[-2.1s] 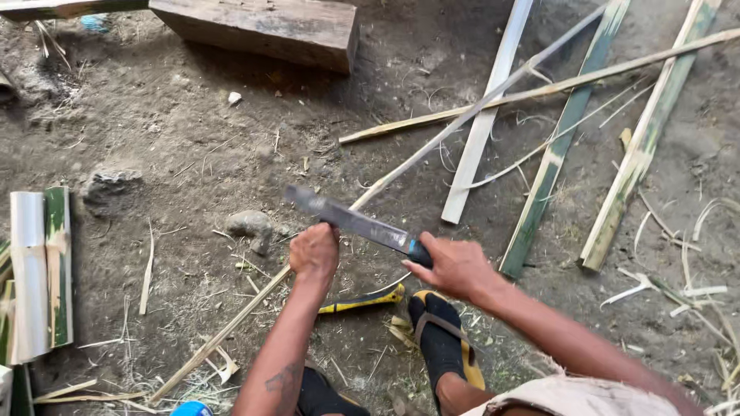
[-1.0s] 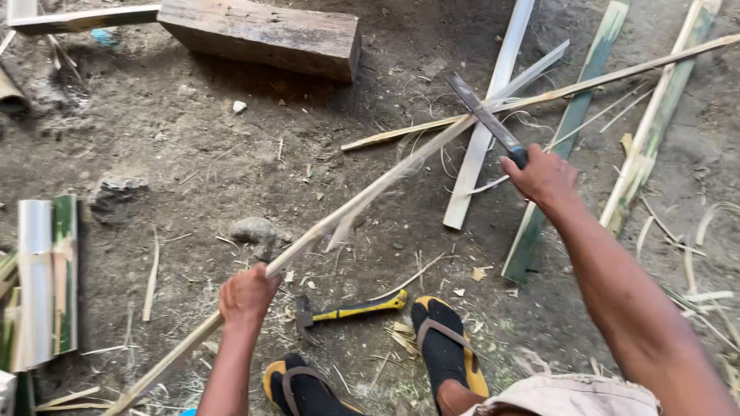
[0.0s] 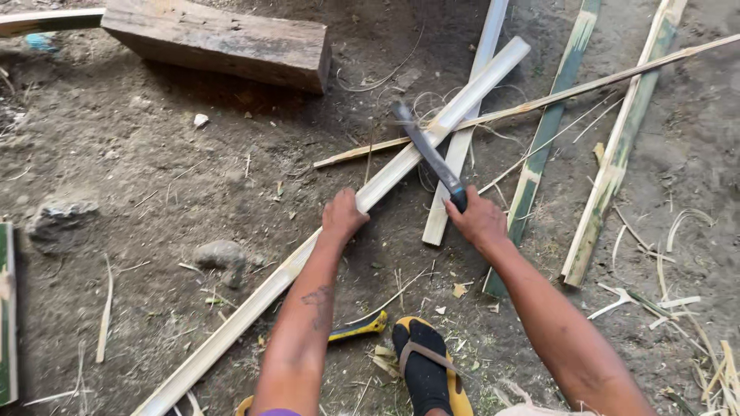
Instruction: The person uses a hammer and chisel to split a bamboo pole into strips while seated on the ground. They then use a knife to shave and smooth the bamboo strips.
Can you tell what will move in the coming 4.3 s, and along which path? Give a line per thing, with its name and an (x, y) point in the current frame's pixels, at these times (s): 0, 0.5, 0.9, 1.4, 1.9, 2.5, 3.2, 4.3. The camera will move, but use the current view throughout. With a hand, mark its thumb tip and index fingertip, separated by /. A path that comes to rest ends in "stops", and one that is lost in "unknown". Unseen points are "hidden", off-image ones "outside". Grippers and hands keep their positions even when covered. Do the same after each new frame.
machete knife with dark handle: (430, 156) (397, 181) (390, 187) (359, 219) (388, 197) (508, 133) (367, 222) (499, 144)
long pale bamboo strip: (330, 231) (297, 266) (296, 273) (300, 267) (275, 290) (247, 302) (298, 264) (258, 293)
left hand: (373, 214)/(356, 191) (327, 269)/(319, 263) (322, 275)/(315, 268) (318, 285)/(305, 281) (280, 309)/(278, 298) (246, 324)/(244, 308) (283, 264)/(278, 277) (251, 312)/(239, 299)
right hand: (441, 195)/(466, 191) (413, 229)/(435, 215) (411, 245)/(434, 241) (405, 251)/(426, 238) (439, 231)/(451, 218) (504, 176)/(527, 179) (422, 252)/(438, 245) (491, 166)/(511, 172)

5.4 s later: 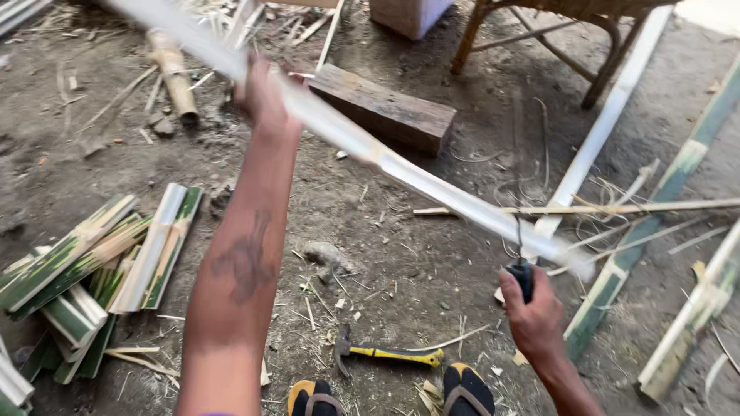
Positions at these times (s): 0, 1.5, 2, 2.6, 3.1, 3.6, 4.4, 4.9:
machete knife with dark handle: (519, 208) (433, 263) (444, 261) (503, 238) (490, 251) (431, 278) (515, 245) (603, 221)
long pale bamboo strip: (318, 118) (363, 278) (357, 284) (339, 283) (369, 290) (335, 294) (295, 297) (315, 293)
thin peeled bamboo sliver: hidden hidden hidden hidden hidden hidden (374, 207) (348, 177)
left hand: (263, 59)/(259, 58) (378, 287)/(365, 274) (356, 290)/(350, 288) (334, 299)/(328, 286) (411, 279)/(406, 267) (357, 293)/(350, 284) (302, 303)/(297, 295) (289, 309)/(288, 308)
right hand: (505, 275)/(513, 274) (460, 314)/(481, 310) (475, 301)/(498, 304) (514, 279)/(539, 285) (489, 289)/(515, 293) (474, 311)/(491, 304) (519, 277)/(543, 280) (596, 270)/(621, 283)

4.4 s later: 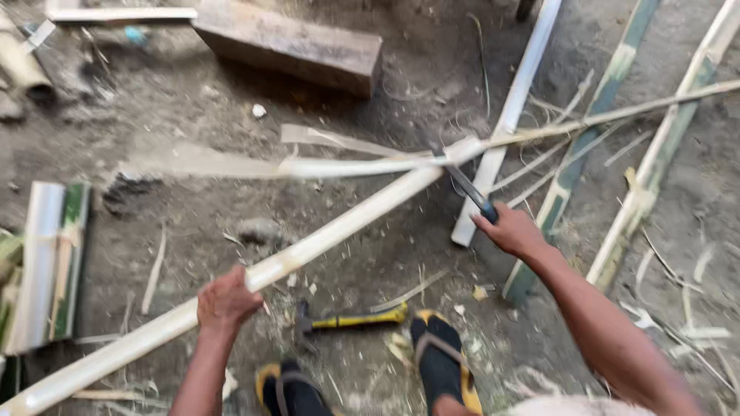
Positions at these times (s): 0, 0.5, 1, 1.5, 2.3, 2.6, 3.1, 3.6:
machete knife with dark handle: (465, 183) (545, 144) (447, 195) (512, 159) (374, 241) (395, 219) (394, 229) (463, 164)
long pale bamboo strip: (243, 283) (266, 272) (319, 262) (316, 267) (328, 270) (317, 268) (291, 284) (276, 295)
thin peeled bamboo sliver: (312, 168) (276, 136) (377, 147) (460, 123) (641, 70) stops
left hand: (253, 288)/(245, 281) (241, 296)/(239, 294) (331, 271)/(315, 256) (323, 275)/(310, 271) (344, 262)/(332, 272) (329, 270)/(315, 283) (290, 296)/(281, 294) (272, 306)/(260, 309)
right hand: (472, 215)/(494, 213) (542, 194)/(564, 202) (458, 248)/(479, 235) (479, 217)/(492, 219) (418, 274)/(437, 266) (421, 262)/(443, 261) (447, 244)/(464, 239) (486, 199)/(501, 197)

